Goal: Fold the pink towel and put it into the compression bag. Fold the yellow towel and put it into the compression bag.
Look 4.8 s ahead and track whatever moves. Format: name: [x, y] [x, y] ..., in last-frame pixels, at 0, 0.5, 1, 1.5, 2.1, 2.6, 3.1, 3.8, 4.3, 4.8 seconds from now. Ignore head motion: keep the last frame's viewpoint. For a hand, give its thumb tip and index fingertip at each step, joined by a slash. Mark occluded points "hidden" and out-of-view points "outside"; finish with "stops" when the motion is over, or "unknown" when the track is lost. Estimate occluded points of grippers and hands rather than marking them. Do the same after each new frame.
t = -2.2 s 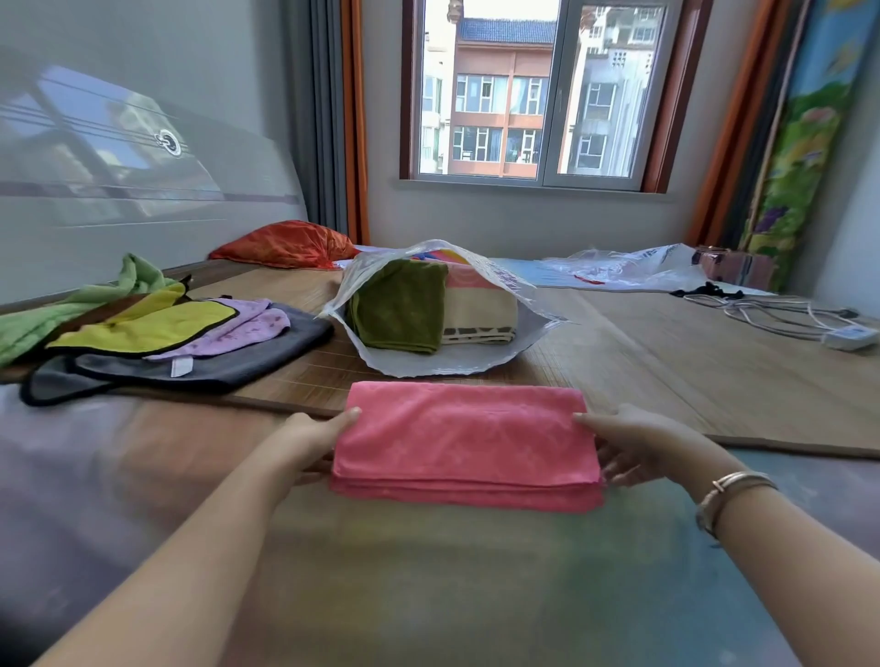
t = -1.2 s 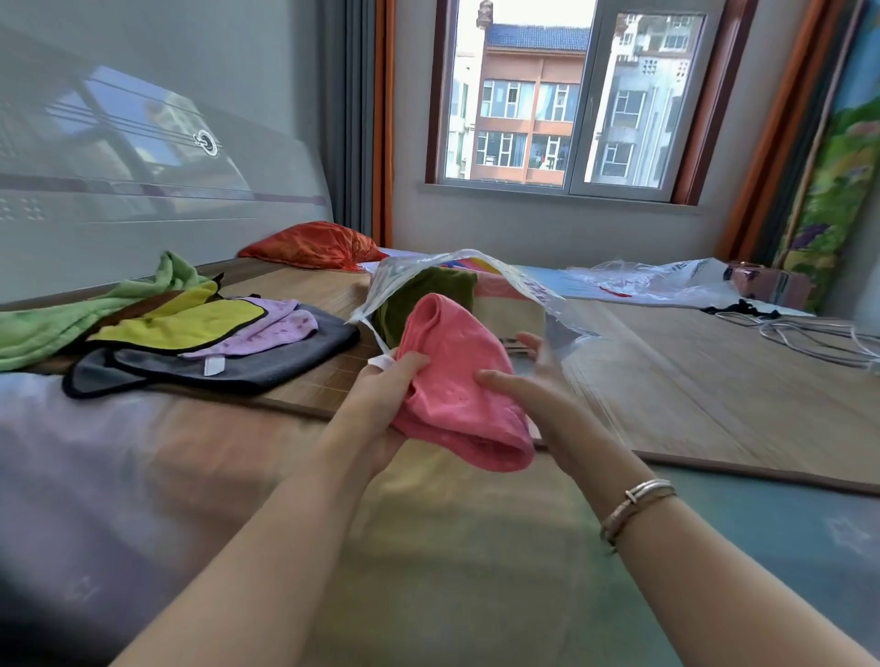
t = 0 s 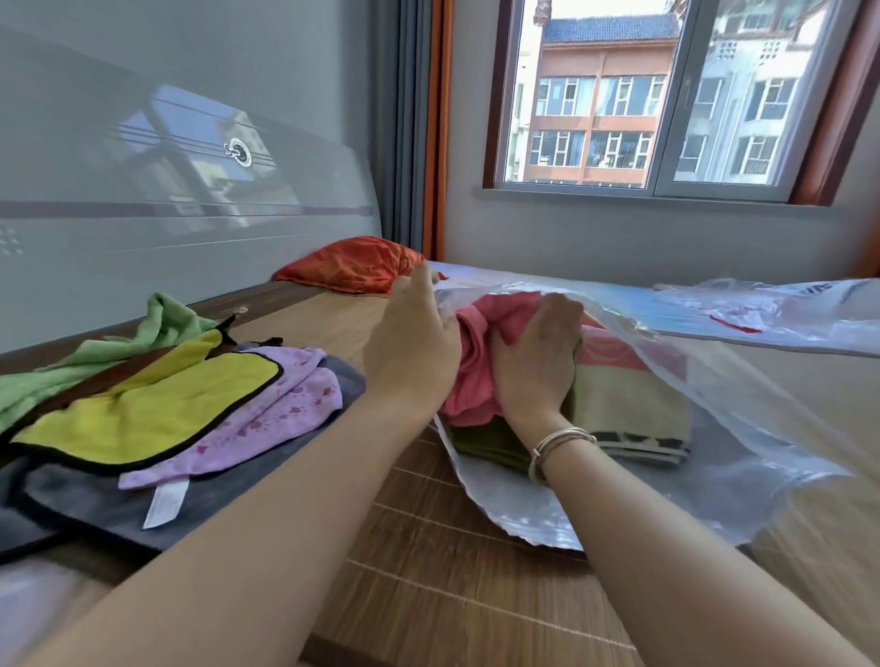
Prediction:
coral pink towel: [481, 358] [482, 343] [479, 285] [503, 292] [476, 311] [496, 286] [501, 289] [502, 303] stops
clear plastic compression bag: [605, 406] [595, 395] [577, 374] [569, 376] [563, 376] [578, 378] [573, 379] [596, 393] [591, 402] [591, 402]
left hand: [449, 299]/[439, 280] [450, 275]/[465, 287] [452, 250]/[466, 269] [454, 257]/[472, 273] [448, 246]/[462, 270] [450, 255]/[467, 266] [447, 262]/[463, 263] [443, 303]/[441, 304] [230, 534]/[228, 502] [215, 475]/[195, 465]
right hand: [497, 323]/[537, 306] [446, 385]/[474, 304] [451, 296]/[469, 283] [444, 308]/[454, 295] [464, 345]/[480, 289] [486, 331]/[482, 307] [465, 313]/[483, 302] [473, 386]/[480, 351] [360, 552]/[370, 504] [338, 550]/[343, 494]

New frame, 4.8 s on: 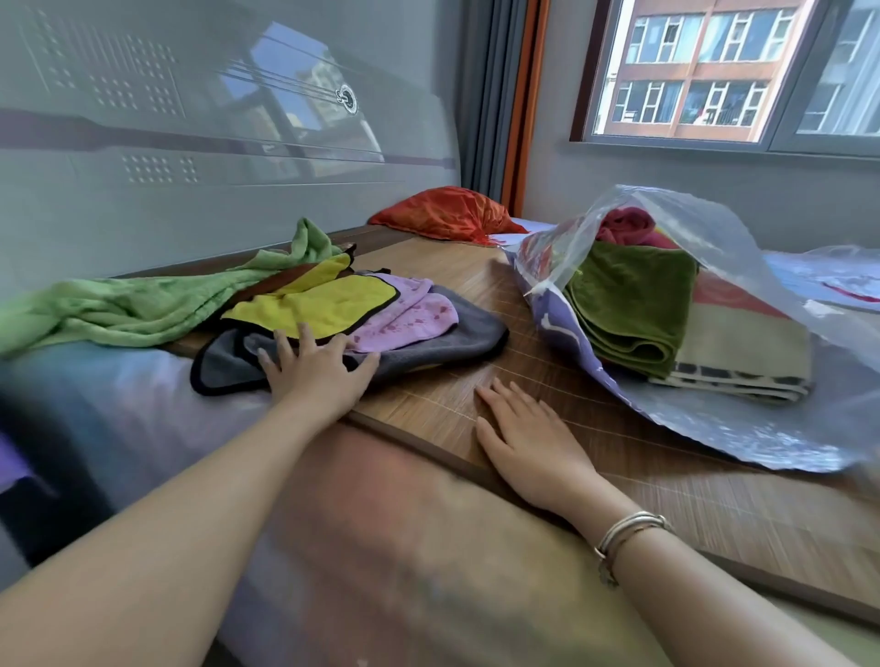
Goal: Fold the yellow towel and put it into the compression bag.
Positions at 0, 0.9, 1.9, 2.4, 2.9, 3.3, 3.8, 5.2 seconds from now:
yellow towel with gray back: [314, 304] [394, 371] [427, 435] [469, 459] [591, 488] [611, 486] [697, 534] [720, 544]
left hand: [375, 354]/[353, 349] [498, 455]/[507, 439] [335, 465]/[315, 478] [446, 436]/[449, 429] [675, 477]/[683, 476] [683, 469]/[712, 506] outside [623, 501]/[559, 460]
right hand: [478, 415]/[475, 379] [513, 440]/[513, 365] [574, 585]/[560, 557] [563, 489]/[571, 508] [692, 452]/[740, 504] [757, 552]/[738, 458] outside/[809, 617] outside

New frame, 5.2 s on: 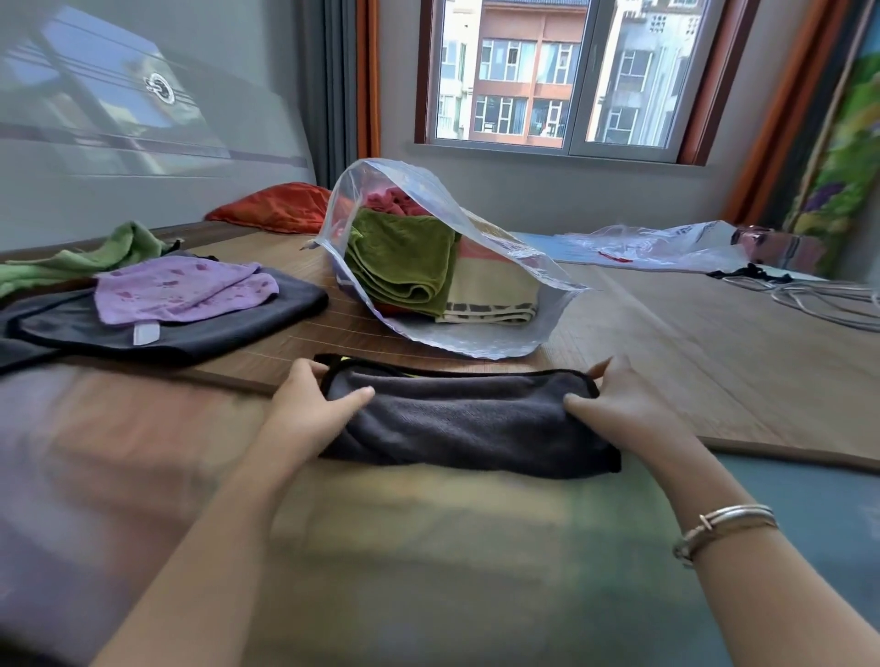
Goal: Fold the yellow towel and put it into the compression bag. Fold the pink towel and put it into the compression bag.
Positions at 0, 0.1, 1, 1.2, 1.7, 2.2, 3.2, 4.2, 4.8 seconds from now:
yellow towel with gray back: [467, 419] [469, 416] [404, 307] [409, 256] [410, 222] [426, 200] [434, 195] [432, 202] [423, 203]
clear plastic compression bag: [443, 264] [443, 264] [443, 264] [443, 264] [459, 259] [465, 257] [459, 256] [453, 252] [461, 257]
left hand: [369, 386]/[329, 371] [369, 387]/[332, 349] [384, 286]/[377, 262] [359, 239]/[329, 220] [382, 150]/[374, 162] [384, 135]/[385, 153] [394, 131]/[390, 153] [389, 134]/[386, 157] [277, 276]/[271, 280]
right hand: [564, 393]/[589, 377] [562, 372]/[581, 352] [411, 276]/[383, 312] [408, 250]/[419, 244] [421, 204]/[446, 168] [408, 227]/[402, 192] [402, 217]/[413, 204] [401, 210]/[415, 223] [371, 294]/[381, 275]

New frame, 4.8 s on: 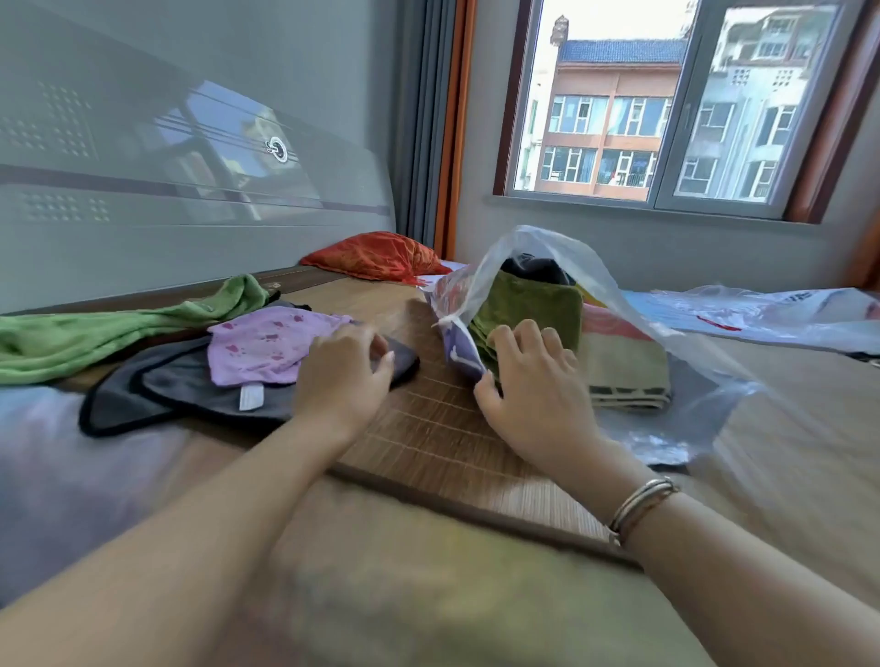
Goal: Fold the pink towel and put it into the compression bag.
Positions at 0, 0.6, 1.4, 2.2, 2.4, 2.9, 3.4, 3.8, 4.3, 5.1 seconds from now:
lilac-pink paw-print towel: [271, 344] [271, 344] [332, 417] [424, 509] [430, 514] [477, 487] [491, 552] [507, 591] [529, 628] [499, 569]
left hand: [389, 351]/[382, 354] [297, 377]/[280, 377] [454, 447]/[424, 412] [410, 470]/[407, 498] [385, 471]/[391, 477] [340, 397]/[346, 425] [448, 436]/[444, 449] [483, 476]/[492, 480] [503, 520]/[528, 522] [463, 465]/[466, 444]
right hand: [489, 380]/[501, 358] [405, 446]/[412, 417] [471, 493]/[469, 402] [512, 546]/[535, 547] [497, 521]/[534, 530] [602, 457]/[608, 458] [632, 555]/[580, 498] [576, 534]/[562, 549] [563, 538]/[577, 584] [578, 474]/[608, 541]

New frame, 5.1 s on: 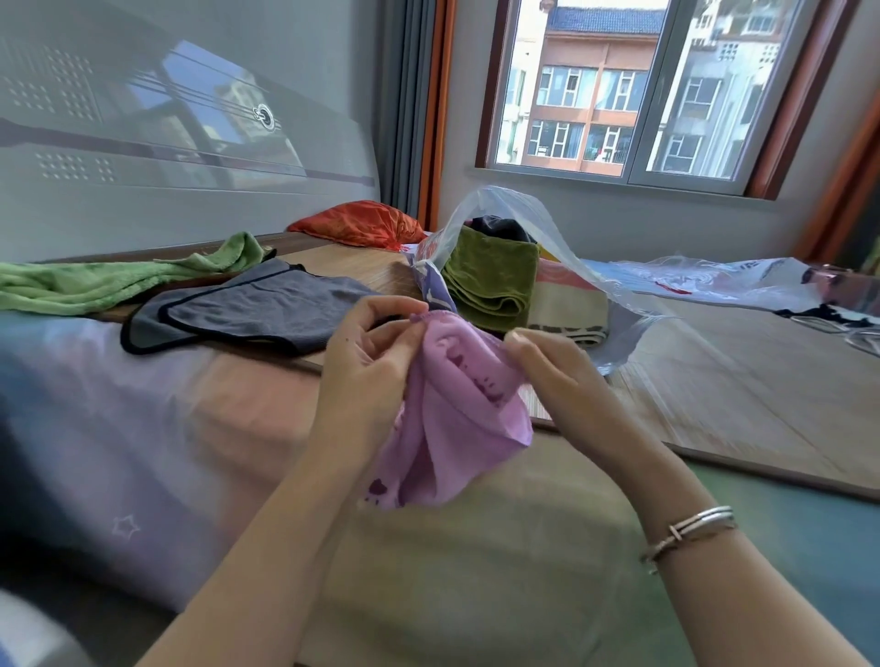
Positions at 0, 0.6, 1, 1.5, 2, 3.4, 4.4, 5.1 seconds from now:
lilac-pink paw-print towel: [451, 410] [479, 377] [489, 385] [498, 497] [510, 429] [545, 282] [560, 249] [585, 274]
left hand: [425, 330]/[427, 316] [499, 191]/[506, 153] [516, 303]/[512, 213] [450, 339]/[385, 317] [472, 395]/[474, 340] [522, 220]/[563, 179] [566, 180]/[557, 190] [564, 181]/[558, 191]
right hand: [497, 334]/[516, 377] [613, 226]/[583, 201] [608, 258]/[611, 255] [530, 398]/[516, 402] [575, 348]/[570, 339] [556, 285]/[551, 245] [560, 240]/[557, 237] [536, 237]/[534, 246]

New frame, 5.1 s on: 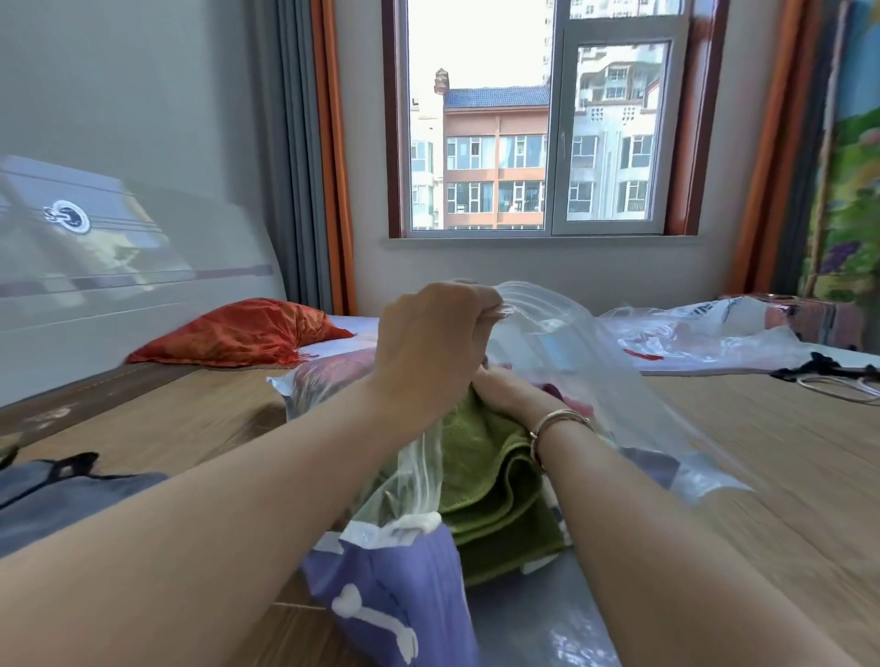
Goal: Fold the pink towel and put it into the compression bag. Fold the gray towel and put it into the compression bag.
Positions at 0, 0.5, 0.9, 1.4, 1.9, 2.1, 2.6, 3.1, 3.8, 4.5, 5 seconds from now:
lilac-pink paw-print towel: [553, 396] [525, 389] [533, 372] [531, 390] stops
gray towel with black trim: [62, 502] [62, 502] [62, 502] [62, 502] [62, 502] [62, 502] [196, 596] [262, 620] outside outside outside
clear plastic compression bag: [488, 468] [497, 469] [485, 461] [507, 510] [462, 611] stops
left hand: [499, 291]/[491, 305] [504, 297]/[496, 312] [495, 304]/[492, 315] [495, 358]/[503, 321] outside outside outside outside outside unknown
right hand: [470, 363]/[469, 368] [530, 415]/[514, 398] [506, 381]/[499, 369] [534, 444]/[531, 388] outside outside outside outside unknown

